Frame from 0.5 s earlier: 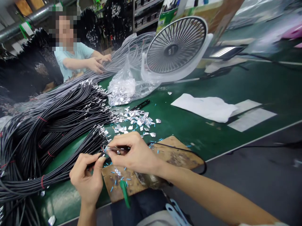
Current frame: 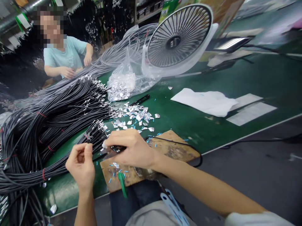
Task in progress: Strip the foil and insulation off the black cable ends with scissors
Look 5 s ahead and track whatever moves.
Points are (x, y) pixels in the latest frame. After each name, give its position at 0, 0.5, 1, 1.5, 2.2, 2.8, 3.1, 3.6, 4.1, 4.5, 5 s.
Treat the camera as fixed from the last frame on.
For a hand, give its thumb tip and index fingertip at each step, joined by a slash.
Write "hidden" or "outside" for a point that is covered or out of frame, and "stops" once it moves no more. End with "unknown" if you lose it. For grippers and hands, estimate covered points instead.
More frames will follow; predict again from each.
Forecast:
small dark scissors: (117, 148) (132, 117) (125, 125) (119, 130) (111, 136) (113, 139) (114, 140) (117, 133) (114, 139) (107, 136) (109, 146)
black cable: (83, 149) (85, 158) hidden hidden hidden hidden hidden hidden hidden hidden hidden
black cable: hidden hidden hidden (75, 135) (88, 139) (91, 147) (91, 148) (90, 150) (89, 150) (83, 152) (84, 153)
left hand: (91, 146)/(93, 149) (90, 150)/(90, 152) (92, 154)/(93, 155) (81, 137)/(76, 131) (92, 144)/(89, 136) (95, 145)/(97, 141) (94, 145)/(97, 142) (92, 146)/(93, 146) (97, 147)/(99, 143) (90, 146)/(89, 149) (87, 147)/(87, 148)
right hand: (106, 146)/(107, 148) (118, 115)/(111, 124) (112, 122)/(116, 137) (107, 158)/(103, 162) (96, 136)/(99, 144) (99, 138)/(100, 144) (102, 139)/(103, 148) (97, 137)/(100, 144) (96, 137)/(107, 149) (96, 139)/(92, 132) (97, 145)/(92, 144)

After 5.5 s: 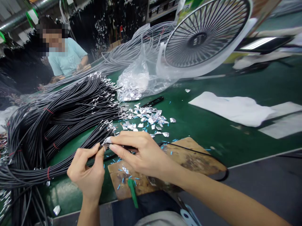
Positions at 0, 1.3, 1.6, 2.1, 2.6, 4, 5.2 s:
small dark scissors: (125, 148) (127, 145) (126, 146) (128, 142) (122, 138) (140, 135) (113, 141)
black cable: (95, 154) (100, 154) (108, 146) (110, 143) (90, 148) (100, 158) (95, 164)
left hand: (99, 148)/(101, 148) (106, 148)/(108, 150) (106, 146)/(110, 148) (104, 144)/(109, 150) (97, 144)/(96, 142) (100, 152)/(107, 159) (105, 158)/(107, 171)
right hand: (111, 144)/(104, 144) (112, 147)/(102, 141) (118, 146)/(102, 137) (119, 146)/(104, 134) (108, 139)/(104, 133) (116, 150)/(121, 147) (115, 159)/(118, 163)

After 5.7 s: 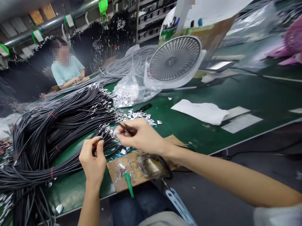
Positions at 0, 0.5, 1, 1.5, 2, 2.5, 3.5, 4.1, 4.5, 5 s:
small dark scissors: (128, 129) (113, 138) (118, 138) (120, 132) (123, 138) (121, 137) (119, 141) (121, 141) (121, 139) (122, 138)
left hand: (99, 142)/(101, 140) (100, 143)/(103, 141) (102, 145)/(107, 147) (103, 144)/(105, 145) (104, 143)/(105, 144) (102, 145)/(106, 147) (96, 147)/(99, 155) (98, 147)/(100, 151) (98, 147)/(99, 146) (95, 144)/(100, 151)
right hand: (118, 138)/(117, 140) (105, 138)/(104, 140) (108, 139)/(107, 144) (110, 136)/(111, 140) (114, 138)/(111, 144) (108, 135)/(110, 141) (107, 140)/(103, 146) (108, 140)/(103, 146) (109, 137)/(103, 139) (109, 136)/(106, 141)

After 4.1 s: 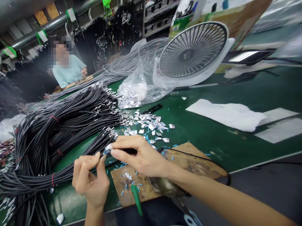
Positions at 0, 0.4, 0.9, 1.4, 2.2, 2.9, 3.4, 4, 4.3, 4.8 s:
small dark scissors: (126, 151) (127, 148) (128, 147) (128, 140) (123, 153) (123, 144) (129, 149) stops
black cable: (97, 161) (97, 158) (97, 156) (103, 159) (103, 161) (99, 159) (98, 160) (98, 159) (100, 158) (98, 159)
left hand: (100, 156)/(102, 161) (100, 156)/(101, 154) (97, 152)/(103, 160) (108, 155)/(111, 155) (110, 154)/(114, 160) (103, 156)/(105, 157) (101, 157)/(104, 159) (101, 157)/(105, 158) (103, 157)/(104, 156) (100, 155)/(105, 162)
right hand: (111, 150)/(105, 155) (113, 145)/(106, 147) (113, 145)/(109, 150) (110, 144)/(119, 149) (118, 140)/(120, 151) (111, 142)/(107, 143) (112, 146)/(106, 151) (111, 146)/(107, 152) (112, 144)/(109, 152) (114, 145)/(108, 149)

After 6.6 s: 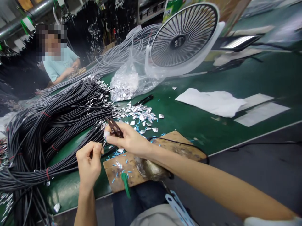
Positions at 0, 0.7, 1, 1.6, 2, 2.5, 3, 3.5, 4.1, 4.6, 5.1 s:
small dark scissors: (115, 128) (117, 128) (114, 126) (115, 128) (128, 119) (114, 138) (118, 139) (118, 138) (117, 134) (113, 134) (115, 129)
left hand: (98, 142)/(101, 156) (97, 145)/(101, 157) (101, 145)/(105, 154) (100, 146)/(105, 157) (97, 146)/(101, 152) (93, 147)/(93, 148) (95, 148)/(95, 149) (91, 147)/(95, 153) (98, 147)/(102, 155) (98, 145)/(102, 158) (100, 145)/(103, 155)
right hand: (104, 138)/(109, 138) (102, 129)/(112, 135) (101, 137)/(109, 141) (99, 135)/(111, 139) (112, 120)/(118, 128) (103, 138)/(97, 138) (104, 138)/(98, 143) (105, 135)/(100, 140) (101, 139)/(109, 142) (115, 128)/(113, 133) (104, 137)/(110, 142)

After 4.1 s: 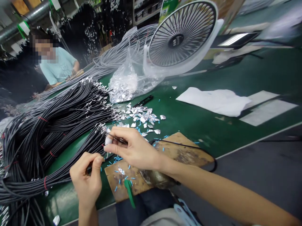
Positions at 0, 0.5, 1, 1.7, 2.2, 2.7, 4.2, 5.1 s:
small dark scissors: (118, 140) (113, 140) (116, 135) (118, 146) (120, 132) (120, 139) (123, 145) (124, 138)
black cable: (93, 161) (95, 160) (95, 160) (94, 155) (98, 156) (93, 159) (95, 158) (98, 158)
left hand: (98, 155)/(103, 163) (98, 152)/(103, 166) (100, 152)/(104, 162) (100, 151)/(100, 149) (102, 153)/(103, 152) (97, 153)/(100, 155) (98, 153)/(98, 159) (101, 155)/(103, 156)
right hand: (101, 147)/(110, 149) (115, 134)/(114, 139) (105, 144)/(111, 150) (108, 142)/(103, 142) (109, 142)/(114, 149) (107, 142)/(119, 151) (108, 144)/(107, 151) (113, 143)/(122, 152)

